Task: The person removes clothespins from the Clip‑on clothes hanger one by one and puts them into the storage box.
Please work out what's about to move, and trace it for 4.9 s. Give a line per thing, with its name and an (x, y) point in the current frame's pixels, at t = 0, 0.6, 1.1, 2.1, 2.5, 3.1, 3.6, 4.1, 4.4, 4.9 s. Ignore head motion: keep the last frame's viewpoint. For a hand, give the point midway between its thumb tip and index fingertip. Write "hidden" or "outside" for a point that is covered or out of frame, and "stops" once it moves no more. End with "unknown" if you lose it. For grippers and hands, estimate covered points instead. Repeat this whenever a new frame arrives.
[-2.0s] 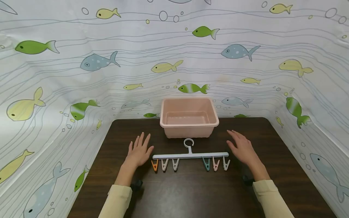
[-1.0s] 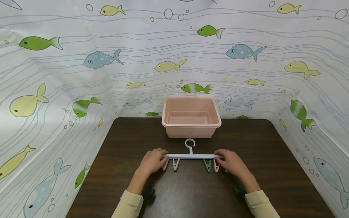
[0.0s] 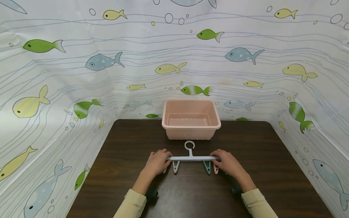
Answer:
white clip-on clothes hanger: (191, 158) (190, 158) (190, 159) (188, 158) (187, 156) (186, 153) (182, 152) (181, 152) stops
pink clothespin: (216, 170) (216, 170) (216, 171) (215, 169) (211, 166) (209, 162) (206, 160) (205, 159) (205, 157) (207, 153)
teal clothespin: (207, 168) (207, 167) (207, 168) (205, 166) (202, 164) (199, 160) (196, 158) (195, 158) (194, 157) (195, 154)
off-white clothespin: (176, 168) (175, 168) (174, 169) (172, 169) (171, 168) (169, 164) (165, 168) stops
left hand: (169, 161) (167, 162) (167, 162) (166, 162) (164, 161) (166, 156) (172, 155) (176, 156) stops
right hand: (209, 160) (208, 161) (208, 161) (207, 160) (206, 158) (205, 155) (202, 154) (201, 153) (201, 150) (210, 139)

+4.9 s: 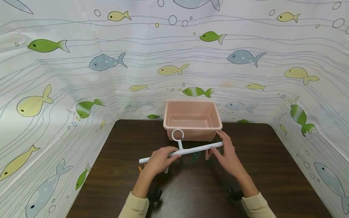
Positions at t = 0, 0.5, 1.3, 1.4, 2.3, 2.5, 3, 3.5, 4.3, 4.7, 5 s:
white clip-on clothes hanger: (182, 151) (182, 149) (180, 149) (179, 149) (177, 149) (178, 148) (174, 147) (171, 147) (170, 147) stops
off-white clothespin: hidden (222, 146) (221, 149) (221, 149) (224, 149) (225, 150) (225, 153) (225, 148) (214, 123) (208, 116) (203, 115)
pink clothespin: (208, 154) (209, 150) (208, 150) (208, 150) (208, 151) (208, 153) (205, 151) (202, 149) (200, 148) stops
teal clothespin: (197, 156) (197, 152) (196, 152) (195, 153) (194, 152) (195, 154) (192, 151) (189, 150) (187, 150) stops
left hand: (178, 156) (177, 153) (177, 154) (176, 154) (174, 155) (174, 155) (169, 152) (166, 152) (164, 153) stops
right hand: (212, 140) (217, 141) (216, 149) (215, 149) (220, 152) (222, 153) (223, 155) (222, 152) (210, 124) (204, 118) (203, 115)

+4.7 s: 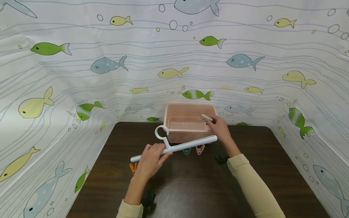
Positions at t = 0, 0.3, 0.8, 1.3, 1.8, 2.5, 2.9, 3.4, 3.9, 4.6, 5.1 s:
white clip-on clothes hanger: (170, 149) (168, 148) (168, 147) (169, 146) (170, 146) (171, 145) (171, 146) (170, 145) (168, 148) (168, 148) (164, 144)
off-white clothespin: (208, 118) (203, 117) (191, 128) stops
pink clothespin: (200, 150) (198, 148) (198, 145) (198, 142) (200, 143) (203, 141) (204, 142) (205, 141) (204, 143) (201, 146) (206, 138)
teal clothespin: (187, 151) (185, 150) (186, 148) (186, 147) (187, 147) (189, 146) (189, 146) (187, 146) (186, 149) (186, 148) (182, 144)
left hand: (165, 154) (163, 154) (164, 152) (164, 152) (165, 152) (167, 151) (167, 151) (165, 151) (162, 152) (161, 152) (157, 150)
right hand: (203, 120) (202, 117) (207, 118) (195, 141) (192, 145) (196, 144) (197, 144) (195, 144) (198, 151) (203, 152) (206, 146)

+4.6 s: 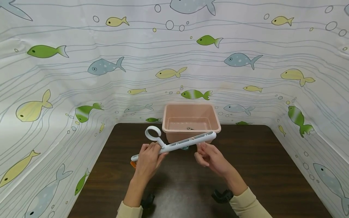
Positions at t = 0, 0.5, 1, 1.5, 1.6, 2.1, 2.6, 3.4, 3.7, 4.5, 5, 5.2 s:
pink clothespin: (200, 146) (204, 138) (204, 122) (197, 119) (197, 118) (195, 125) hidden hidden hidden hidden hidden hidden
right hand: (201, 152) (204, 146) (200, 131) (197, 124) (197, 123) (196, 117) (200, 119) (183, 143) (179, 147) (180, 150) stops

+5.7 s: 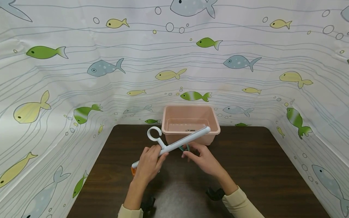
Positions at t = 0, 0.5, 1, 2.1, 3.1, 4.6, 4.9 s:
teal clothespin: (185, 149) (186, 149) (187, 150) (187, 148) (194, 120) (177, 129) (177, 129)
right hand: (181, 152) (184, 152) (188, 155) (188, 152) (192, 131) (198, 113) (205, 109)

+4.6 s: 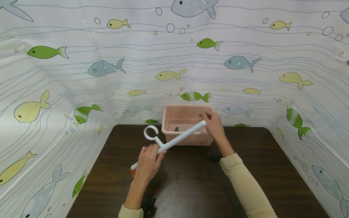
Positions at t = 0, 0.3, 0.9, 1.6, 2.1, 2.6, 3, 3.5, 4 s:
white clip-on clothes hanger: (164, 147) (166, 149) (171, 151) (174, 152) (180, 148) (184, 152) (186, 152) (189, 147) (191, 147)
off-white clothespin: hidden hidden hidden hidden (165, 165) (168, 164) (170, 164) (172, 156) (175, 154)
left hand: (158, 154) (161, 154) (167, 156) (170, 156) (165, 154) (168, 155) (170, 155) (164, 150) (163, 159)
right hand: (199, 113) (205, 109) (186, 139) (182, 153) (188, 150) (186, 154) (186, 155) (189, 152) (190, 151)

